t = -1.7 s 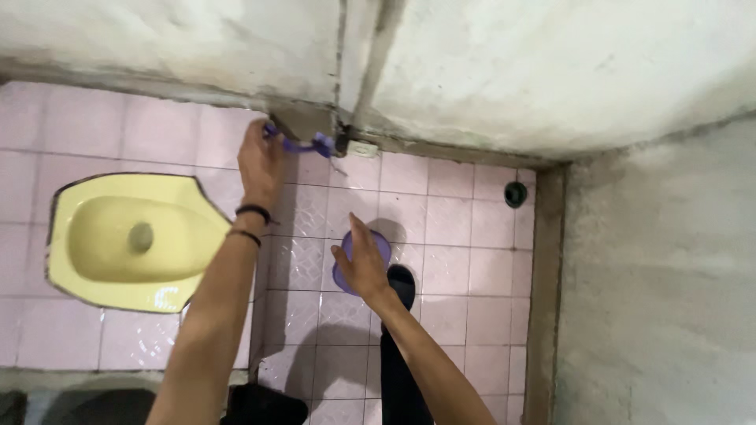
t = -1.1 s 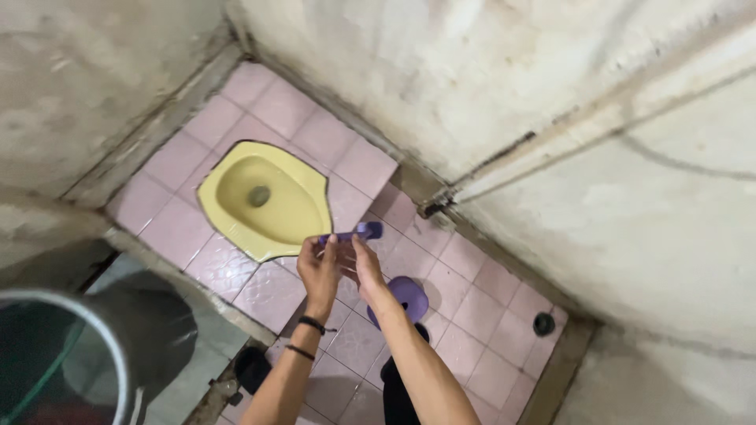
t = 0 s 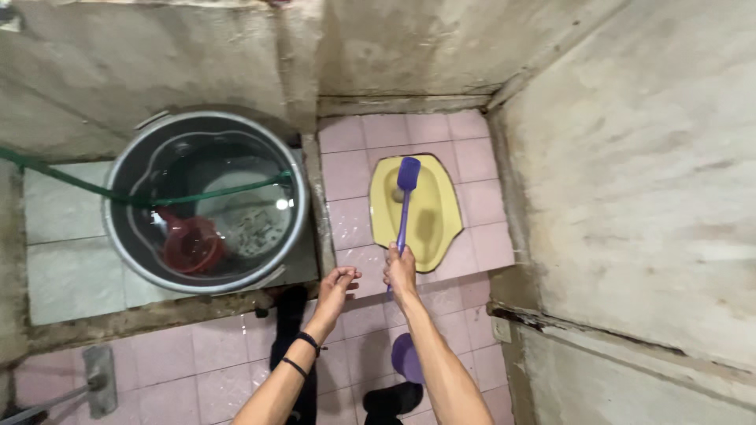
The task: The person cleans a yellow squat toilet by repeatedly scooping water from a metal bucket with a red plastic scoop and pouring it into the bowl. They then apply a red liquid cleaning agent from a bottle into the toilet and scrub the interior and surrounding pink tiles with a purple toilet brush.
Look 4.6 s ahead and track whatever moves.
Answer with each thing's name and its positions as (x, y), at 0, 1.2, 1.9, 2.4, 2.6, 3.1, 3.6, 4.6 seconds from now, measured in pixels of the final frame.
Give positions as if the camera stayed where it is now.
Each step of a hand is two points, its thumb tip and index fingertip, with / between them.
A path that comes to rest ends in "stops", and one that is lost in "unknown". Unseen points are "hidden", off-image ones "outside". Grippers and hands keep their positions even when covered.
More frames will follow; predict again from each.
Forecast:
purple toilet brush: (404, 218) (340, 199) (376, 274) (501, 325) (524, 345) (429, 315) (308, 291) (299, 286)
left hand: (350, 273)/(355, 273) (301, 244)/(307, 244) (330, 291)/(333, 291) (482, 341)/(470, 333) (502, 366)/(496, 353) (418, 328)/(411, 326) (317, 298)/(313, 295) (300, 292)/(299, 284)
right hand: (393, 244)/(392, 253) (330, 226)/(330, 236) (369, 294)/(369, 299) (491, 325)/(483, 328) (505, 347)/(500, 347) (419, 318)/(427, 318) (320, 308)/(315, 295) (307, 300)/(308, 296)

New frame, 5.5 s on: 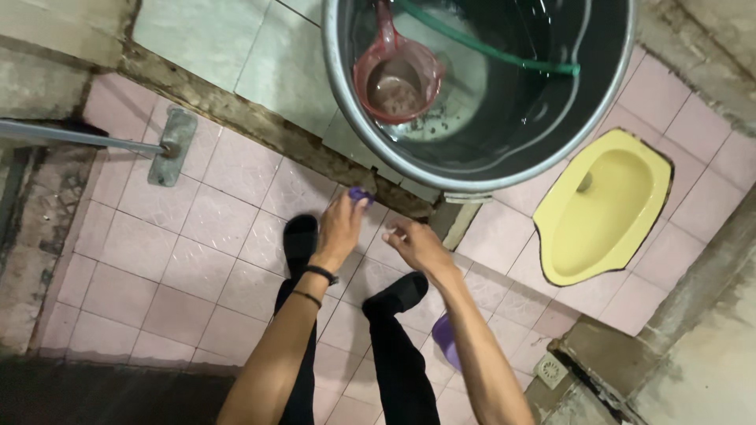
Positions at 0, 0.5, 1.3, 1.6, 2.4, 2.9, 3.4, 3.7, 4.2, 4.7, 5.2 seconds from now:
purple toilet brush: (359, 196) (304, 125) (276, 105) (287, 135) (348, 182) (431, 218) (514, 216) (507, 230) (521, 250) (565, 209) (561, 203)
red plastic scoop: (397, 79) (394, 63) (437, 92) (474, 50) (469, 62) (642, 189) (586, 267) (572, 265) (549, 281) (571, 250) (549, 294)
left hand: (363, 199)/(358, 191) (305, 128)/(289, 108) (280, 108)/(263, 107) (273, 140)/(262, 146) (324, 189)/(323, 186) (395, 235)/(391, 230) (467, 234)/(470, 231) (484, 236)/(482, 235) (499, 267)/(479, 267) (541, 232)/(519, 254) (537, 235)/(526, 256)
right hand: (384, 235)/(389, 227) (397, 56)/(386, 23) (452, 43)/(450, 26) (482, 77)/(493, 70) (478, 106)/(471, 112) (645, 252)/(641, 256) (592, 301)/(589, 305) (577, 298)/(573, 300) (561, 310)/(557, 312) (576, 286)/(573, 284) (551, 316)/(549, 314)

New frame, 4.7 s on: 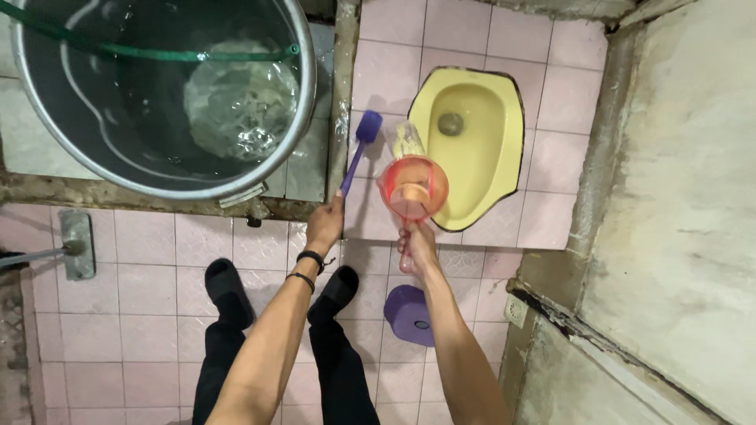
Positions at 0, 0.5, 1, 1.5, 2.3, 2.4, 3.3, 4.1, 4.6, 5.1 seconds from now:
purple toilet brush: (356, 161) (338, 158) (321, 134) (320, 136) (318, 141) (316, 147) (207, 244) (219, 249) (285, 198) (305, 163)
red plastic scoop: (413, 189) (420, 235) (404, 138) (394, 214) (389, 195) (391, 208) (170, 98) (146, 80) (396, 195) (393, 142)
left hand: (339, 191)/(341, 217) (328, 196)/(334, 219) (311, 172)/(315, 199) (308, 176)/(312, 202) (308, 181)/(313, 207) (306, 186)/(312, 212) (210, 283)/(230, 299) (217, 286)/(234, 303) (279, 241)/(289, 263) (295, 206)/(306, 229)
right hand: (409, 223)/(405, 222) (409, 257)/(407, 257) (384, 169)/(385, 167) (389, 231)/(384, 227) (386, 206)/(382, 211) (388, 222)/(383, 223) (221, 167)/(216, 139) (204, 148)/(203, 159) (408, 249)/(401, 254) (395, 156)/(391, 173)

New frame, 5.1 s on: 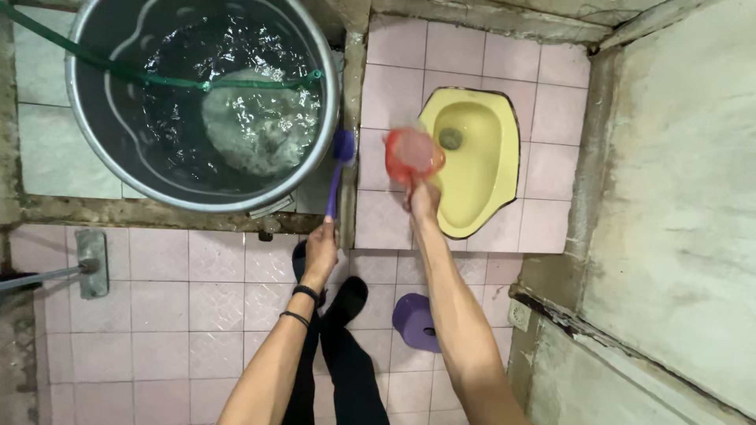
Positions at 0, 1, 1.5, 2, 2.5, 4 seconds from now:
purple toilet brush: (337, 177) (343, 166) (339, 171) (337, 187) (330, 203) (227, 257)
red plastic scoop: (413, 157) (413, 236) (404, 185) (417, 282) (417, 265) (196, 128)
left hand: (328, 216)/(337, 238) (332, 206)/(340, 229) (330, 210)/(339, 232) (327, 224)/(335, 245) (321, 240)/(329, 260) (226, 297)/(243, 311)
right hand: (416, 169)/(413, 185) (412, 250)/(408, 252) (405, 212)/(402, 213) (412, 297)/(410, 296) (395, 280)/(395, 275) (234, 156)/(233, 171)

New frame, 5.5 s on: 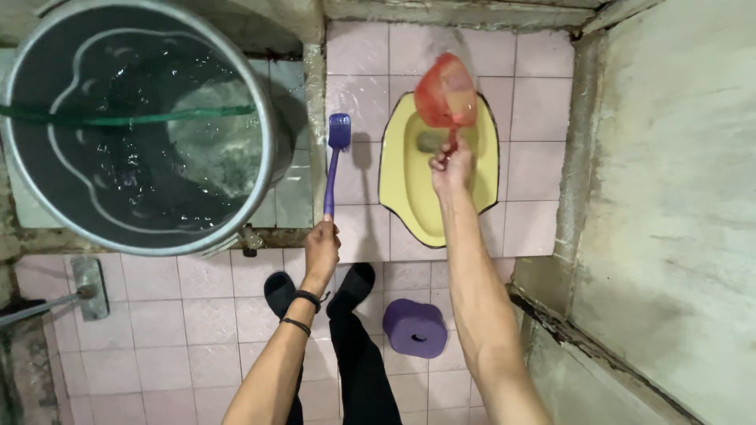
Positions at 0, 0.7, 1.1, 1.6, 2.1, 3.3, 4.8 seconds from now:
purple toilet brush: (333, 166) (393, 168) (407, 171) (412, 172) (335, 182) (244, 268) (393, 302)
red plastic scoop: (446, 94) (471, 133) (520, 132) (515, 145) (423, 120) (156, 158) (516, 316)
left hand: (327, 216)/(336, 238) (377, 216)/(383, 238) (390, 217)/(394, 240) (392, 220)/(397, 242) (324, 231)/(332, 253) (240, 282)/(251, 296) (378, 339)/(379, 357)
right hand: (459, 133)/(451, 135) (478, 175)/(472, 172) (531, 171)/(528, 170) (523, 196)/(520, 193) (412, 190)/(408, 191) (201, 202)/(199, 207) (508, 344)/(503, 345)

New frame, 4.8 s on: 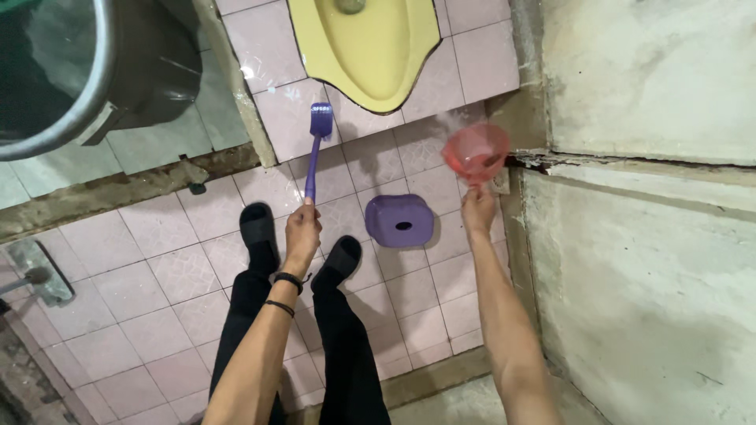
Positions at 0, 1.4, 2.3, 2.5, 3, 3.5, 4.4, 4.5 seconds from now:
purple toilet brush: (314, 153) (205, 176) (115, 205) (98, 219) (6, 239) outside (117, 132) (124, 103)
red plastic scoop: (476, 153) (369, 138) (271, 101) (75, 63) outside outside outside (184, 0)
left hand: (308, 200)/(318, 222) (211, 225)/(233, 243) (131, 255)/(159, 271) (114, 270)/(142, 283) (38, 286)/(70, 291) (12, 290)/(51, 298) (134, 189)/(159, 207) (143, 161)/(169, 181)
right hand: (474, 187)/(469, 190) (368, 193)/(373, 182) (288, 171)/(291, 170) (137, 161)/(147, 150) outside outside (168, 56)/(168, 66) (226, 58)/(224, 65)

